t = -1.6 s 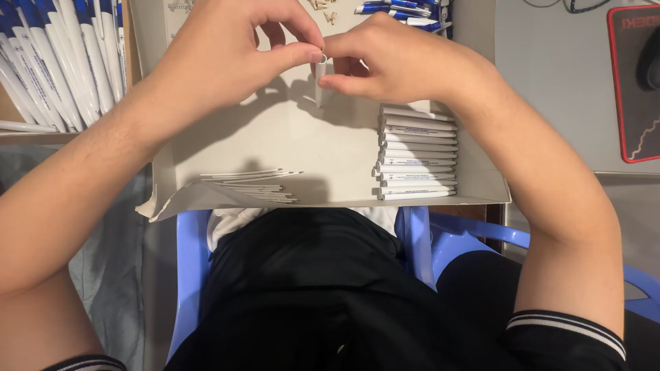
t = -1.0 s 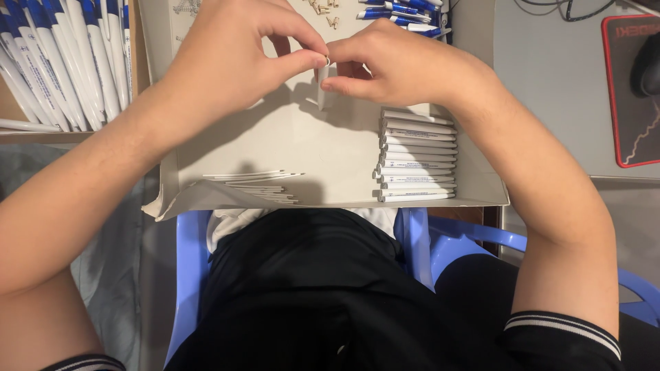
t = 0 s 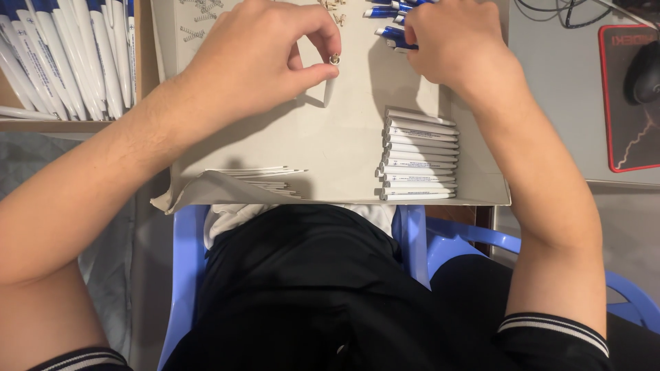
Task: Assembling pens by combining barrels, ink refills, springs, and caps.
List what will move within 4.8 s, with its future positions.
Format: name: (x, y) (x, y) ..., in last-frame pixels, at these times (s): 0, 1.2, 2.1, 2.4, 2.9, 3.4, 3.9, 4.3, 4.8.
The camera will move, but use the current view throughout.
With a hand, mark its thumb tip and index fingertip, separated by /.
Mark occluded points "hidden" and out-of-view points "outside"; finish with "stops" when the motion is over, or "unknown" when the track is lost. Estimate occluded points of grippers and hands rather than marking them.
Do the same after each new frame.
white pen barrel: (330, 88) (332, 90) (332, 92) (331, 93) (334, 82) (320, 32) (334, 53) (355, 44) (365, 42)
blue pen cap with white clip: hidden (364, 20) (347, 44) (346, 47) (348, 49) (381, 13) (360, 33) (302, 10) (294, 34)
left hand: (333, 73)/(329, 61) (338, 78)/(333, 65) (329, 74)/(332, 67) (331, 76)/(331, 68) (322, 84)/(324, 84) (318, 41)/(338, 22) (342, 66)/(333, 47) (343, 40)/(333, 24) (303, 58)/(322, 56)
right hand: (422, 50)/(415, 47) (374, 33)/(371, 31) (349, 56)/(347, 43) (348, 58)/(347, 44) (351, 61)/(352, 49) (371, 24)/(376, 13) (351, 54)/(356, 23) (354, 64)/(350, 21) (377, 53)/(370, 47)

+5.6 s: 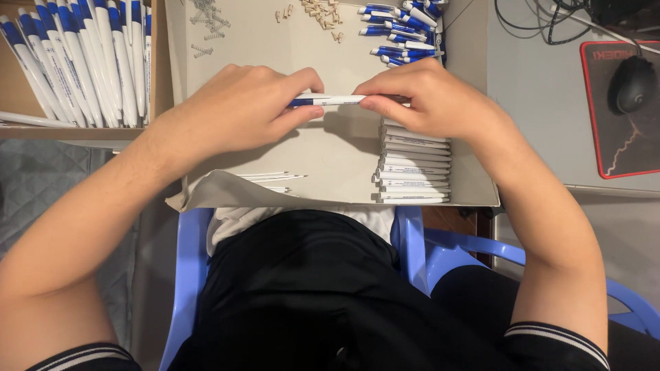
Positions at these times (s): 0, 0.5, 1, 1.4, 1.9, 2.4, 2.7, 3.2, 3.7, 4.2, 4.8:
left hand: (317, 111)/(310, 104) (314, 94)/(297, 105) (311, 94)/(297, 107) (320, 112)/(303, 111) (314, 101)/(293, 112) (322, 110)/(301, 112) (318, 106)/(295, 113) (315, 100)/(294, 113) (320, 115)/(303, 111) (316, 101)/(295, 116) (321, 114)/(305, 114)
right hand: (365, 104)/(356, 102) (371, 102)/(369, 85) (371, 104)/(368, 94) (370, 98)/(367, 96) (366, 112)/(359, 91) (368, 101)/(366, 97) (368, 98)/(367, 103) (372, 107)/(370, 97) (367, 105)/(367, 102) stops

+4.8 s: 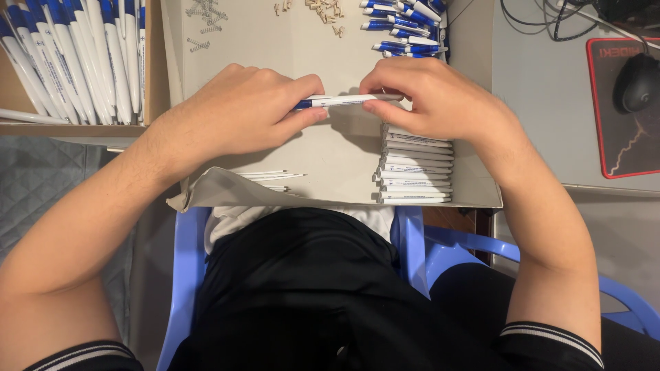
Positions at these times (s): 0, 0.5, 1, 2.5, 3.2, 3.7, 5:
left hand: (321, 112)/(305, 111) (318, 103)/(297, 112) (321, 102)/(300, 114) (317, 97)/(297, 115) (322, 104)/(299, 116) (322, 102)/(298, 115) unknown
right hand: (370, 104)/(367, 99) (369, 110)/(359, 95) (372, 104)/(367, 97) (372, 109)/(367, 95) (370, 97)/(367, 106) (369, 105)/(365, 103) (393, 82)/(384, 85)

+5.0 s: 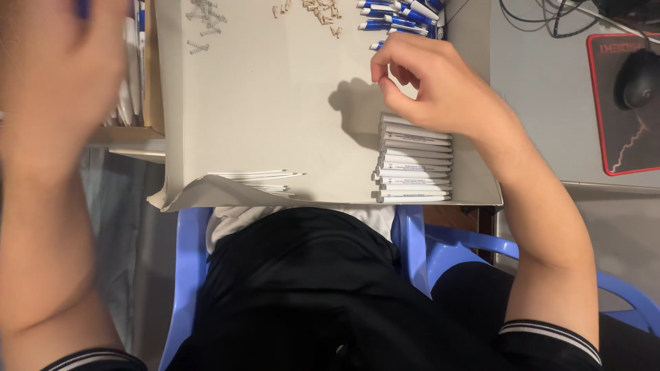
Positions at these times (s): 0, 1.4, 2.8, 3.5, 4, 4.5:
thin white ink refill: hidden hidden hidden hidden (263, 164) (265, 89)
right hand: (389, 81)/(380, 84) (392, 85)/(380, 87) (395, 119)/(390, 124) (395, 121)/(386, 122) (395, 111)/(384, 111) (391, 110)/(390, 106)

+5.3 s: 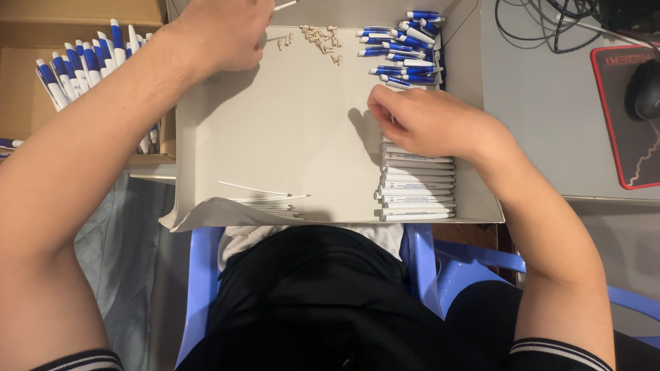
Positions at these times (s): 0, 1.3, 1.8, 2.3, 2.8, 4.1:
thin white ink refill: (274, 9) (264, 20) (264, 20) (284, 6) (343, 51) (341, 65)
left hand: (246, 38)/(249, 25) (213, 49)/(230, 46) (219, 50)/(238, 45) (260, 55)/(266, 44) (349, 105)/(339, 82) (346, 102)/(328, 84)
right hand: (389, 122)/(389, 121) (385, 123)/(387, 119) (378, 121)/(386, 124) (380, 121)/(386, 122) (373, 125)/(380, 114) (378, 111)/(374, 116)

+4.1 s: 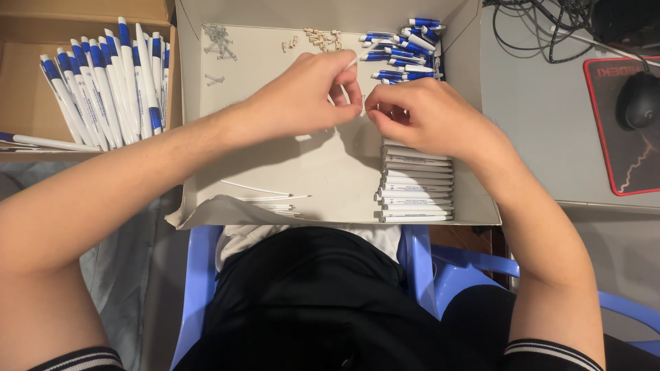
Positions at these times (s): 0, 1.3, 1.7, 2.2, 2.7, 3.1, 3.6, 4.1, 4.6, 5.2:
thin white ink refill: (345, 70) (338, 103) (340, 107) (341, 110) (347, 114) (333, 106) (324, 106) (332, 110) (344, 117) (349, 107)
small metal spring: (363, 107) (372, 108) (362, 106) (362, 111) (362, 118) (351, 110) (343, 110) (347, 114) (356, 121) hidden
white pen barrel: hidden hidden hidden hidden hidden hidden (390, 144) (377, 130) (370, 124) (367, 110)
left hand: (349, 106)/(332, 88) (333, 107)/(303, 122) (331, 110)/(308, 125) (328, 109)/(315, 125) (343, 118)/(339, 119) (334, 108)/(326, 108) (322, 105)/(315, 107) (325, 110)/(318, 110) (333, 115)/(325, 115) (339, 116)/(362, 97)
right hand: (379, 116)/(375, 120) (385, 110)/(380, 115) (378, 109)/(372, 112) (378, 112)/(370, 114) (375, 119)/(367, 121) (383, 125)/(378, 127) (396, 141)/(393, 145) (388, 133)/(383, 131) (373, 129)/(369, 123) (370, 119)/(371, 109)

